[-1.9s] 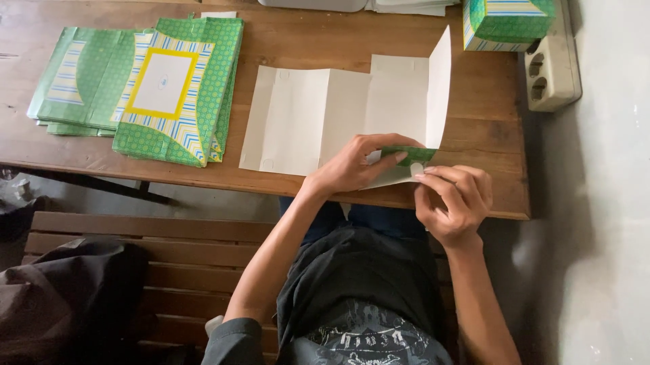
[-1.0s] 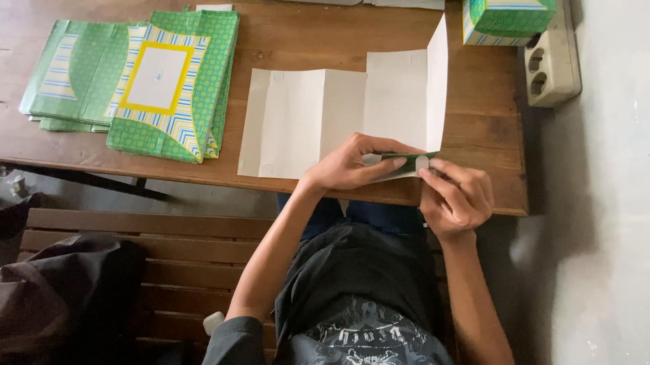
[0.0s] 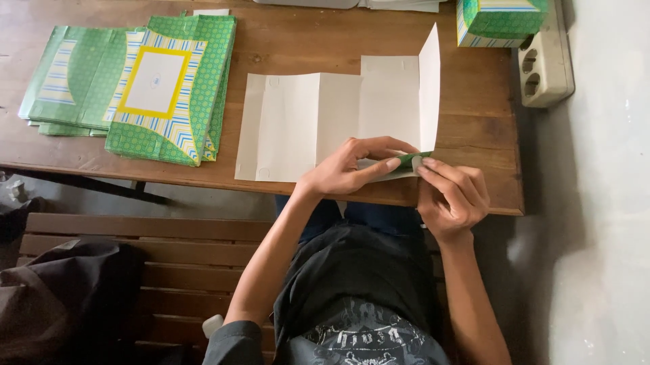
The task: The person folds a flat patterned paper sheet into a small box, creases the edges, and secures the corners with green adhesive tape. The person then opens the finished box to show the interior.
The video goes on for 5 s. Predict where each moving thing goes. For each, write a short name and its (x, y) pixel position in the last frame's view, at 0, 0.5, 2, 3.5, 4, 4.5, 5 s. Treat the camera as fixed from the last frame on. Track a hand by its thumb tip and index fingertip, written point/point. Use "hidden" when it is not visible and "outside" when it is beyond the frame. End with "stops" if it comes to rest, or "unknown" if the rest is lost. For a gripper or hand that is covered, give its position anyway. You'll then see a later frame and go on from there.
left hand: (400, 162)/(420, 150) (399, 164)/(418, 151) (400, 165)/(416, 156) (394, 157)/(408, 156) (395, 162)/(409, 160) (394, 164)/(405, 159) (391, 168)/(407, 165)
right hand: (427, 161)/(415, 169) (427, 159)/(418, 169) (424, 166)/(424, 167) (424, 165)/(419, 175) (425, 167)/(419, 176) (421, 167)/(418, 174) (414, 167)/(410, 175)

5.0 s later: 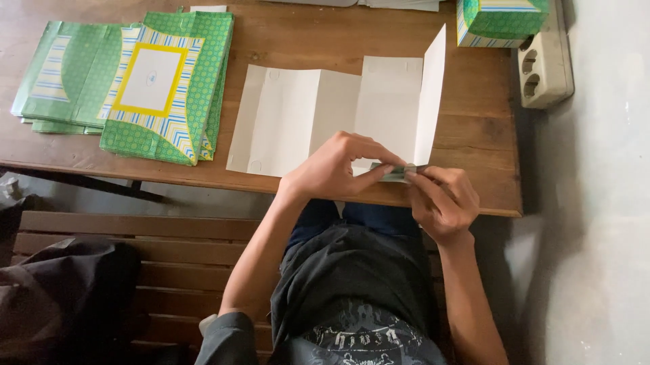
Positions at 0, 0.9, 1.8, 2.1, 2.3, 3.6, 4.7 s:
green patterned cardboard box with white interior: (350, 118) (348, 121) (348, 121) (348, 124) (348, 126) (344, 128) (343, 129)
left hand: (390, 169)/(406, 166) (396, 175)/(405, 171) (395, 169)/(405, 168) (396, 170)/(406, 169) (399, 172)/(408, 169) (395, 177)/(409, 174) (401, 201)/(400, 185)
right hand: (413, 168)/(409, 175) (412, 171)/(411, 174) (408, 177)/(405, 181) (412, 176)/(409, 183) (417, 175)/(412, 183) (411, 176)/(411, 182) (406, 181)/(414, 182)

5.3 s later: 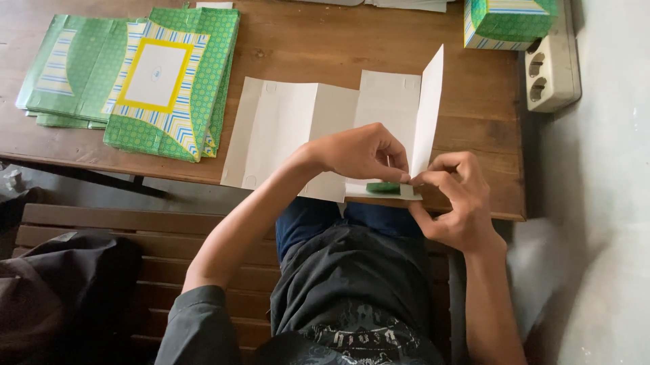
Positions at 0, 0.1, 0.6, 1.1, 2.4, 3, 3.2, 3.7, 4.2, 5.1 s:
green patterned cardboard box with white interior: (347, 124) (348, 124) (348, 124) (348, 125) (350, 130) (350, 131) (347, 128) (345, 126) (349, 122) (366, 138)
left hand: (407, 179)/(407, 181) (406, 177)/(406, 182) (405, 174)/(406, 182) (406, 177)/(404, 183) (398, 192)/(391, 189) (392, 194)/(392, 181) (381, 190)/(391, 173) (391, 194)/(401, 187) (336, 195)/(339, 189) (290, 135)/(282, 105)
right hand: (412, 189)/(416, 185) (406, 190)/(414, 183) (403, 196)/(412, 188) (405, 196)/(416, 195) (403, 188)/(414, 196) (407, 187)/(406, 187) (400, 187)/(405, 183) (425, 97)/(442, 67) (434, 160)/(448, 115) (342, 210)/(336, 207)

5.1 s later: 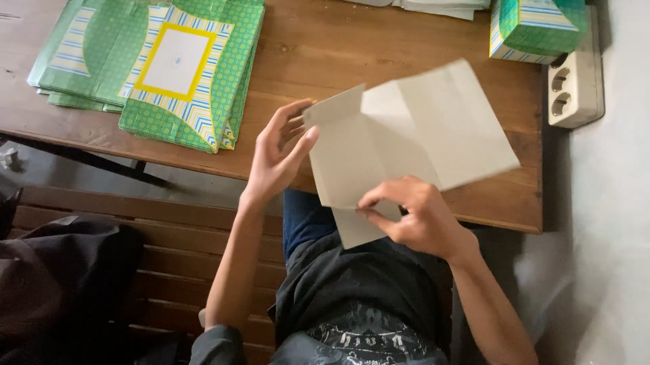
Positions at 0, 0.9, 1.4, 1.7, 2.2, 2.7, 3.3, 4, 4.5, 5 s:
green patterned cardboard box with white interior: (396, 142) (404, 138) (407, 132) (403, 129) (403, 126) (407, 124) (407, 123) (408, 123) (408, 124) (400, 120)
left hand: (319, 133)/(311, 102) (342, 170)/(334, 167) (335, 163)/(338, 162) (336, 160)/(339, 160) (335, 163)/(335, 165) (340, 168)/(339, 169) (346, 168)/(348, 166) (345, 170)/(346, 168) (344, 171)/(345, 169) (347, 190)/(348, 166)
right hand: (365, 212)/(360, 209) (371, 173)/(391, 156) (346, 202)/(346, 199) (342, 177)/(346, 176) (346, 174)/(347, 183) (349, 173)/(349, 181) (352, 172)/(352, 180) (355, 173)/(349, 179) (354, 176)/(345, 181) (362, 170)/(357, 170)

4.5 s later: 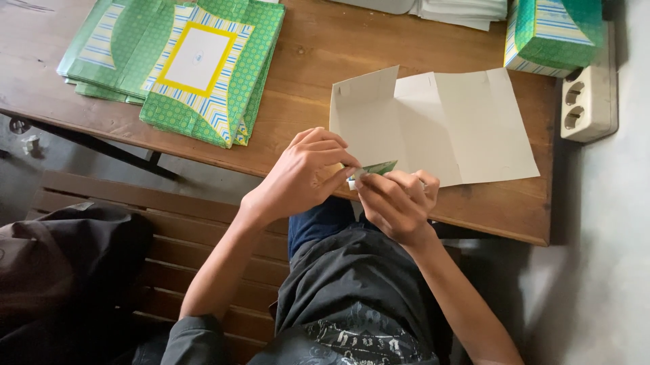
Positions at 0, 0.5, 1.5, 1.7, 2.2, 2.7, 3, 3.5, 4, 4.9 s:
green patterned cardboard box with white interior: (417, 128) (410, 124) (413, 126) (415, 130) (415, 130) (413, 130) (413, 132) (414, 142) (411, 147) (408, 152)
left hand: (352, 171)/(354, 169) (354, 189)/(357, 166) (353, 192)/(352, 183) (352, 192)/(351, 188) (352, 193)/(353, 190) (353, 189)/(350, 182) (347, 189)/(344, 180) (337, 167)/(353, 159) (353, 192)/(362, 196) (353, 203)/(357, 201)
right hand: (362, 176)/(353, 181) (370, 171)/(365, 170) (362, 189)/(367, 182) (360, 191)/(366, 190) (362, 188)/(366, 189) (361, 189)/(365, 183) (381, 200)/(385, 157) (410, 208)/(410, 186) (399, 212)/(400, 190) (414, 194)/(415, 195)

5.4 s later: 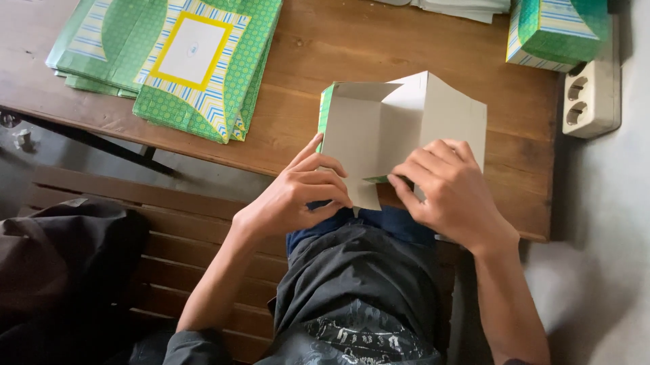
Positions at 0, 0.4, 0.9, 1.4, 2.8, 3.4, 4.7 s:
green patterned cardboard box with white interior: (398, 137) (393, 131) (400, 128) (394, 124) (445, 124) (435, 126) (434, 122)
left hand: (346, 203)/(349, 206) (349, 199)/(355, 201) (354, 187)/(355, 180) (363, 177)/(359, 165) (409, 173)/(403, 165) (424, 164)/(415, 171) (410, 170)/(410, 167)
right hand: (393, 176)/(397, 178) (373, 176)/(380, 181) (364, 176)/(370, 171) (369, 179)/(377, 168) (427, 182)/(433, 166) (426, 174)/(421, 173) (421, 179)/(428, 181)

